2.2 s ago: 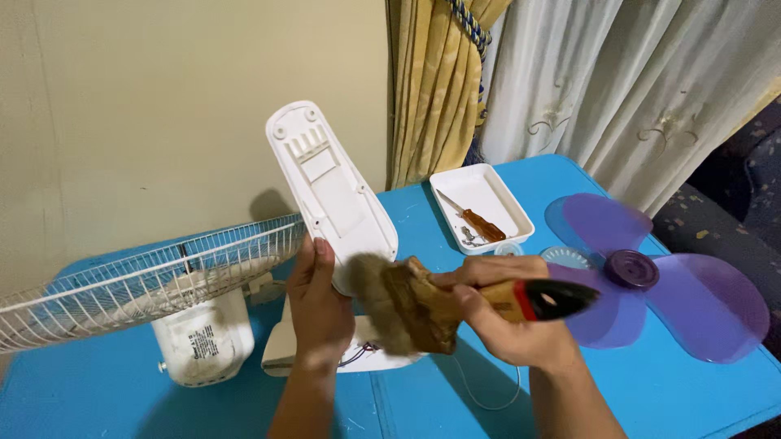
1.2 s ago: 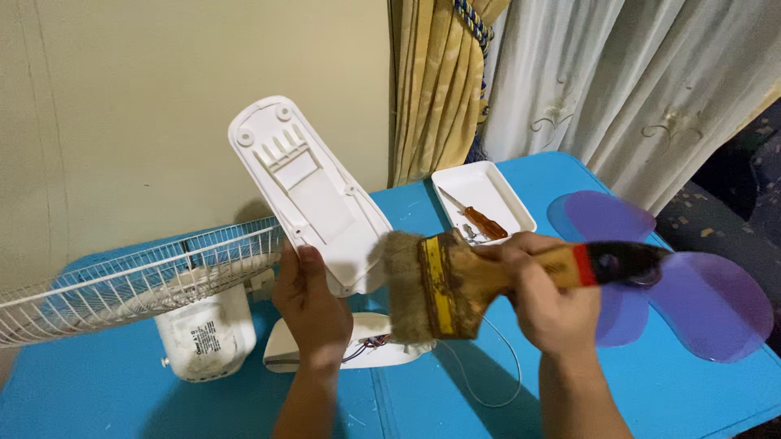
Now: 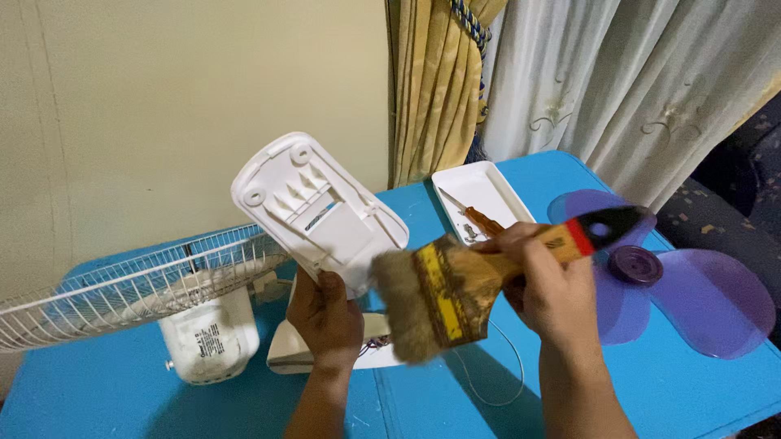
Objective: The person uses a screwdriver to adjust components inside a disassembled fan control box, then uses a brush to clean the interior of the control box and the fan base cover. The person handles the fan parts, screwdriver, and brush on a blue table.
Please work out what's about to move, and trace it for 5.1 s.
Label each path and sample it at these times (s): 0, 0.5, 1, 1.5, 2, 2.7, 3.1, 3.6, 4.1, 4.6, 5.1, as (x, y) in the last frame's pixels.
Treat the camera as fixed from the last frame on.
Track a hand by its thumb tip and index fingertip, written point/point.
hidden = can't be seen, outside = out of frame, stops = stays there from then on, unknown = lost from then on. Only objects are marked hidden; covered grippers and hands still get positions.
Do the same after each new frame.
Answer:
white plastic fan base cover: (323, 213) (334, 219) (347, 226) (328, 207) (353, 197) (351, 201) (369, 200) (405, 216) (401, 201) (374, 210) (367, 208)
wide wooden paintbrush: (488, 271) (497, 266) (499, 261) (481, 264) (469, 303) (481, 306) (469, 309) (479, 327) (479, 317) (498, 291) (479, 288)
left hand: (329, 268)/(328, 248) (335, 272)/(327, 249) (343, 277)/(330, 251) (332, 267)/(326, 240) (339, 267)/(344, 237) (337, 262)/(337, 232) (350, 266)/(348, 237) (368, 266)/(373, 238) (367, 266)/(367, 236) (351, 262)/(349, 237) (348, 259)/(345, 237)
right hand: (520, 241)/(494, 249) (529, 226)/(513, 236) (534, 221)/(515, 232) (517, 237)/(497, 249) (486, 289)/(462, 276) (501, 293)/(479, 276) (487, 298)/(467, 283) (494, 328)/(481, 314) (496, 316)/(483, 300) (523, 287)/(506, 263) (497, 276)/(486, 270)

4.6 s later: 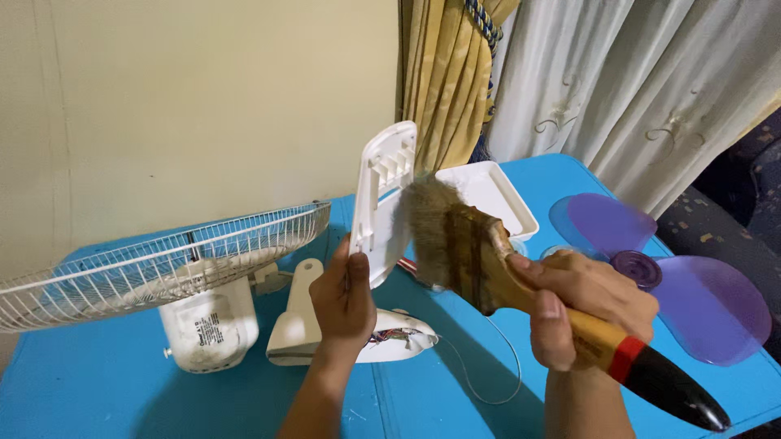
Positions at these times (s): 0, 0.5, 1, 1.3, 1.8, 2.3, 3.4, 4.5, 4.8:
white plastic fan base cover: (383, 204) (376, 201) (345, 190) (330, 199) (343, 202) (316, 189) (293, 186) (309, 174) (298, 174)
wide wooden paintbrush: (512, 287) (492, 284) (455, 279) (503, 273) (501, 248) (482, 231) (485, 246) (426, 276) (424, 275)
left hand: (359, 255)/(356, 229) (355, 252)/(352, 229) (335, 244)/(331, 217) (312, 234)/(329, 224) (326, 239)/(340, 220) (298, 230)/(312, 211) (267, 235)/(274, 204) (283, 234)/(286, 201) (279, 235)/(280, 201)
right hand: (537, 283)/(521, 259) (511, 272)/(498, 266) (461, 279)/(462, 275) (529, 262)/(509, 259) (540, 220)/(520, 224) (522, 201)/(505, 211) (530, 212)/(511, 213) (449, 242)/(436, 249) (449, 246)/(436, 252)

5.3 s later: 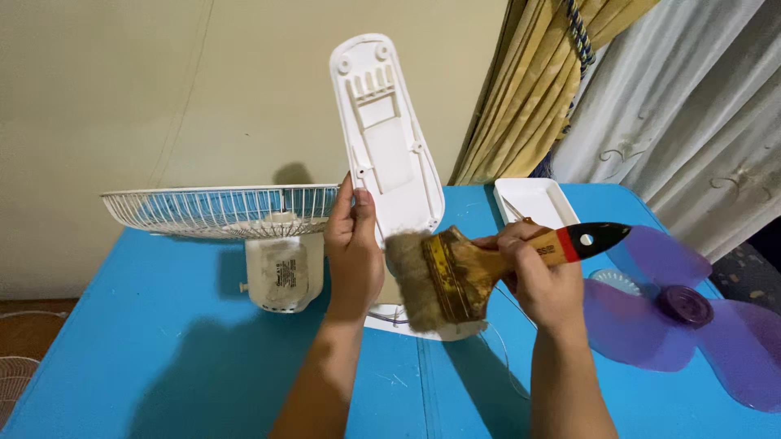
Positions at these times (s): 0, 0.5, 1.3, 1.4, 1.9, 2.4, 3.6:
white plastic fan base cover: (388, 143) (375, 145) (392, 161) (394, 162) (410, 172) (445, 190) (465, 204)
wide wooden paintbrush: (488, 266) (524, 269) (531, 247) (541, 236) (563, 211) (516, 224) (496, 249)
left hand: (362, 195)/(365, 165) (357, 191)/(363, 161) (362, 192)/(364, 171) (366, 191)/(366, 169) (381, 194)/(385, 176) (425, 212)/(426, 200) (429, 216)/(436, 205)
right hand: (517, 243)/(501, 244) (547, 252)/(533, 247) (563, 226)/(542, 231) (570, 225)/(549, 229) (587, 197)/(577, 191) (517, 227)/(519, 218) (496, 276)/(507, 252)

